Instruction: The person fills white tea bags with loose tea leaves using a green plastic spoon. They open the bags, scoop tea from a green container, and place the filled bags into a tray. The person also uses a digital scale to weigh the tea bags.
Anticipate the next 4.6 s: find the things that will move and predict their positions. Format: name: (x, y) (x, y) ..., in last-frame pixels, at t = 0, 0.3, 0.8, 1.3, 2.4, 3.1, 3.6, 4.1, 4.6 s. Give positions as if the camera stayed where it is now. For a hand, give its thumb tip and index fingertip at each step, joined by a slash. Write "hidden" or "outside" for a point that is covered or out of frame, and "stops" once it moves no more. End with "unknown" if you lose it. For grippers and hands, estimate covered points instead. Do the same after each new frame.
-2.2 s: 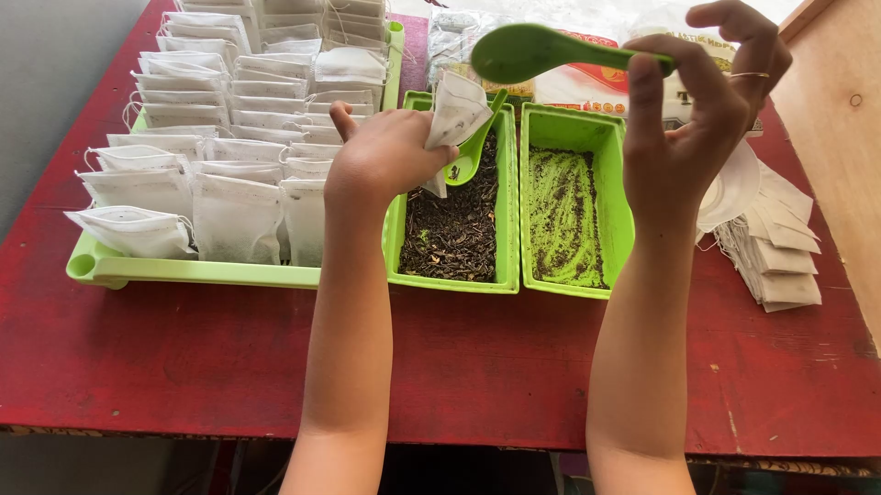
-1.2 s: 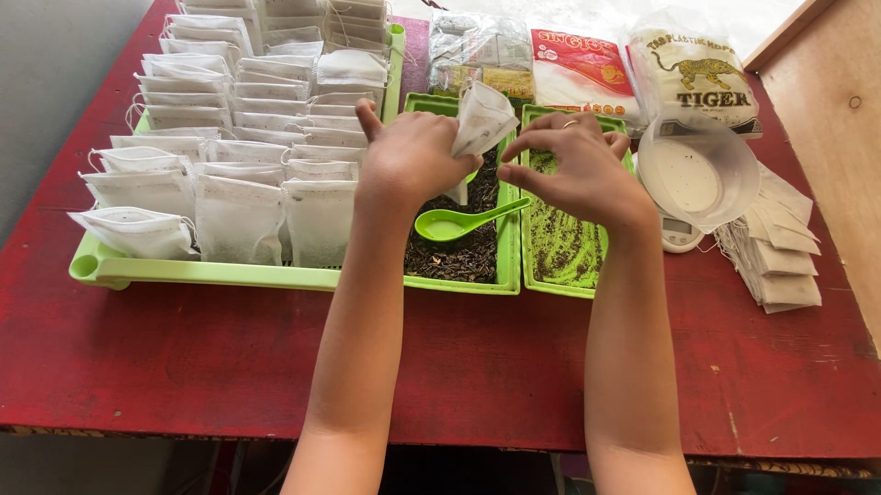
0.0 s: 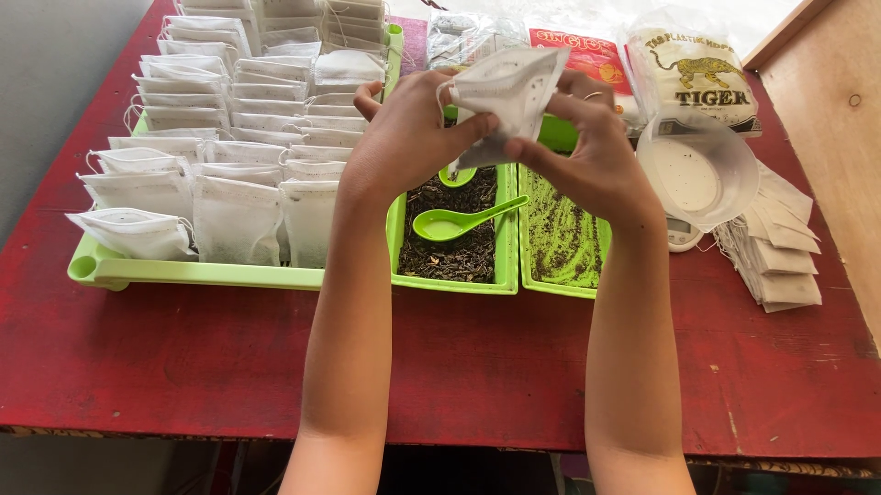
white drawstring tea bag: (504, 103) (509, 85) (535, 69) (546, 76) (536, 98) (546, 74) (541, 88) (543, 77) (548, 80)
left hand: (496, 118)/(495, 109) (506, 162)/(488, 131) (502, 124)/(484, 133) (500, 130)/(482, 134) (495, 162)/(460, 155) (520, 140)/(485, 142) (526, 120)/(509, 125) (518, 111)/(476, 114) (522, 91)/(495, 116)
right hand: (509, 142)/(504, 107) (498, 138)/(502, 127) (502, 138)/(509, 129) (501, 145)/(504, 127) (526, 131)/(523, 126) (534, 112)/(529, 113) (525, 124)/(531, 96) (523, 120)/(522, 105) (524, 125)/(517, 101)

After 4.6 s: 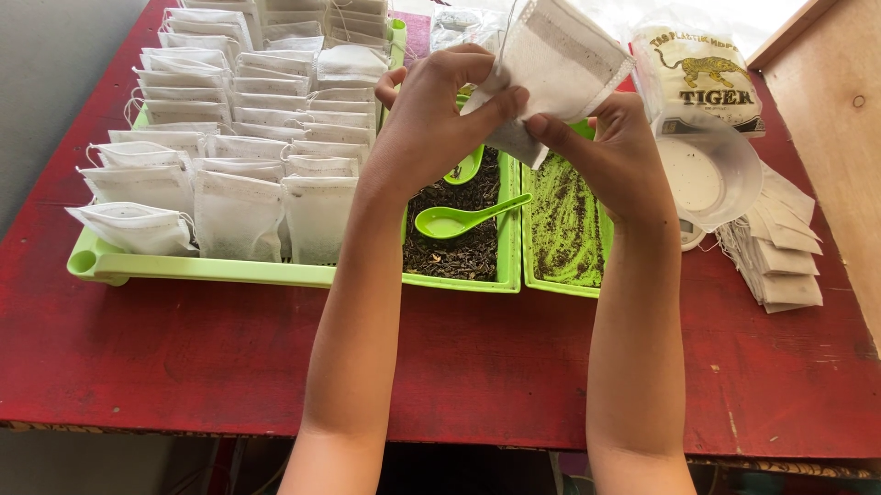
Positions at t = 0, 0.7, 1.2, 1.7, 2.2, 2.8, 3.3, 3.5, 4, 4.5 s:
white drawstring tea bag: (553, 77) (561, 60) (555, 67) (543, 96) (517, 113) (495, 120) (484, 118) (488, 118) (608, 95) (738, 113)
left hand: (528, 88)/(499, 113) (525, 100)/(516, 104) (514, 103)/(496, 96) (511, 114)/(494, 108) (496, 94)/(484, 108) (479, 97)/(470, 98) (467, 93)/(458, 96) (472, 91)/(466, 92) (593, 64)/(589, 72) (725, 74)/(716, 83)
right hand: (528, 123)/(522, 99) (535, 118)/(531, 106) (527, 120)/(523, 105) (532, 115)/(526, 107) (535, 113)/(532, 96) (531, 105)/(529, 98) (522, 106)/(515, 98) (527, 102)/(522, 91) (655, 81)/(659, 77) (778, 107)/(791, 106)

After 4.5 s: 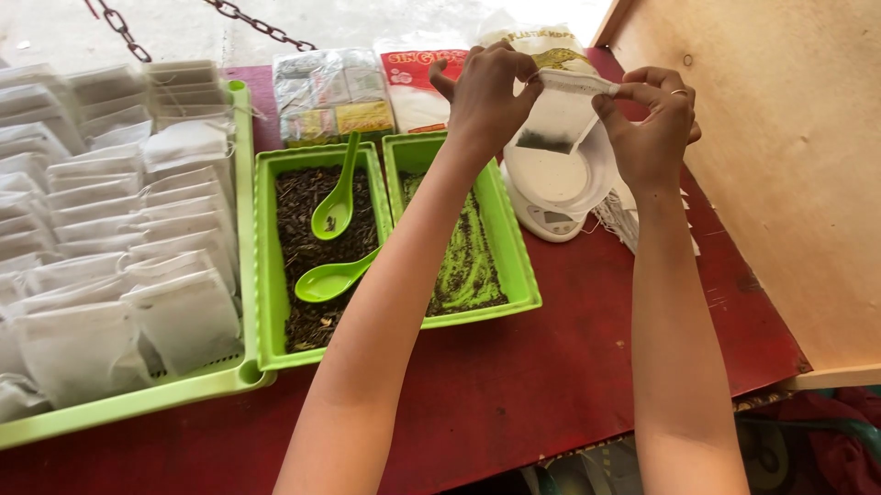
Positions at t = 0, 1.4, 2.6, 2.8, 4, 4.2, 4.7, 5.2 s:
white drawstring tea bag: (562, 114) (556, 119) (557, 119) (559, 118) (267, 69) (195, 71) (175, 106) (181, 129)
left hand: (537, 82)/(533, 92) (521, 114)/(519, 101) (540, 96)/(534, 97) (537, 97)/(538, 100) (223, 45)/(229, 49) (146, 52)/(158, 57) (121, 100)/(141, 101) (134, 112)/(148, 116)
right hand: (593, 101)/(603, 97) (629, 135)/(625, 129) (583, 110)/(587, 109) (590, 111)/(595, 112) (312, 50)/(309, 45) (235, 50)/(229, 45) (218, 107)/(217, 94) (238, 130)/(235, 124)

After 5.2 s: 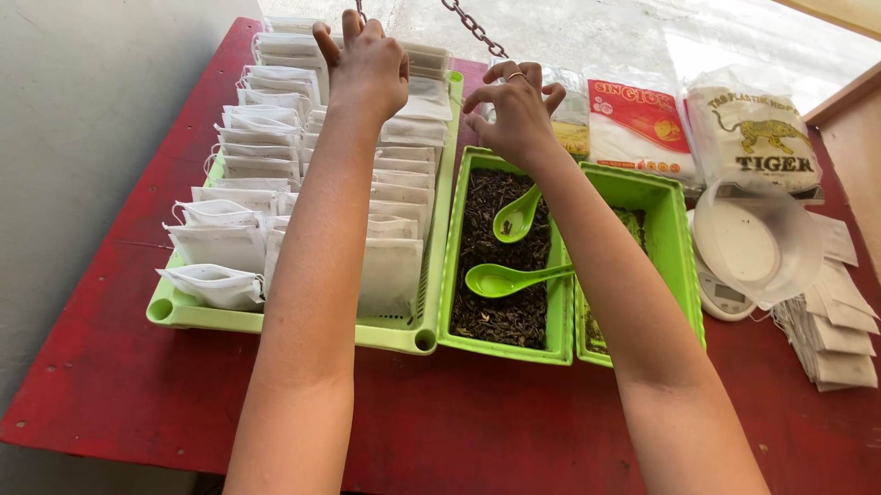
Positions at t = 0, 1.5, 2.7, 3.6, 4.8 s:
white drawstring tea bag: hidden (867, 259) outside (633, 167) (555, 226)
left hand: (393, 81)/(400, 87) (845, 239)/(866, 235) (833, 231)/(865, 218) (605, 149)/(608, 136) (542, 200)/(546, 200)
right hand: (466, 119)/(464, 112) (867, 270)/(859, 260) outside (656, 166)/(652, 163) (582, 210)/(579, 185)

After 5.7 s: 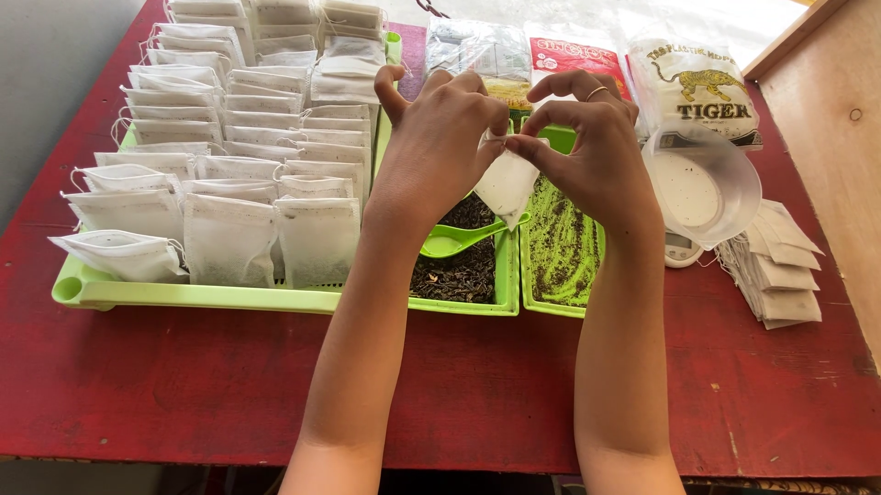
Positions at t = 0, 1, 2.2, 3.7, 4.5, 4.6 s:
white drawstring tea bag: (507, 182) (493, 161) (498, 173) (500, 171) (509, 158) (518, 155)
left hand: (503, 143)/(500, 142) (483, 125)/(482, 129) (504, 151)/(500, 140) (505, 154)/(502, 145) (549, 192)/(528, 100) (553, 213)/(535, 129)
right hand: (505, 144)/(522, 145) (519, 146)/(515, 139) (509, 155)/(511, 150) (517, 147)/(523, 139) (548, 125)/(553, 113) (556, 127)/(558, 114)

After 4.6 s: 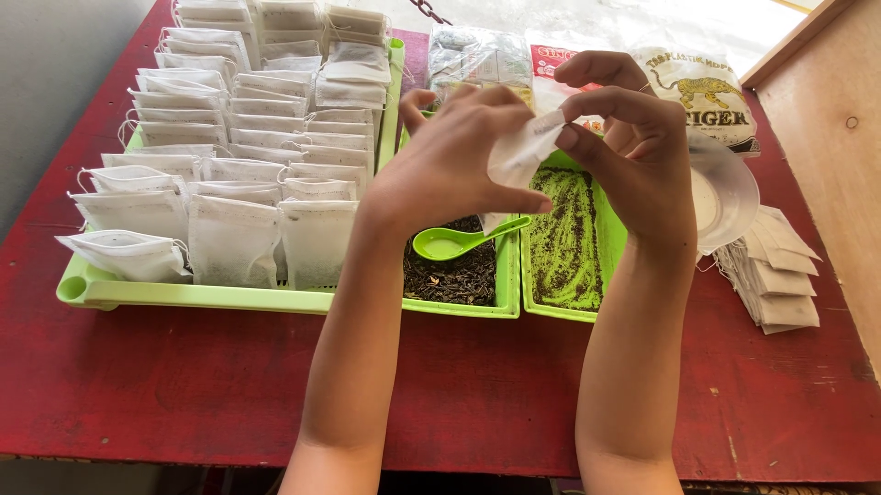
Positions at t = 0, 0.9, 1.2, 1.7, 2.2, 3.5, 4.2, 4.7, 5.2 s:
green plastic spoon: (468, 239) (468, 239) (461, 242) (462, 227) (441, 223) (525, 181) (531, 107) (563, 82) (459, 214)
white drawstring tea bag: (520, 158) (504, 143) (472, 137) (479, 138) (473, 134) (446, 167) (467, 143) (456, 130) (435, 128)
left hand: (554, 216)/(536, 133) (485, 165)/(502, 156) (449, 171)/(449, 150) (452, 166)/(451, 156) (453, 153)/(455, 141) (386, 172)/(407, 174) (467, 179)/(442, 183) (452, 158)/(425, 166) (433, 150)/(401, 155)
right hand: (558, 131)/(560, 118) (536, 138)/(536, 98) (502, 234)/(540, 235) (504, 228)/(522, 220) (454, 197)/(462, 187) (580, 131)/(579, 142) (589, 90)/(579, 96) (661, 64)/(644, 78) (471, 182)/(482, 180)

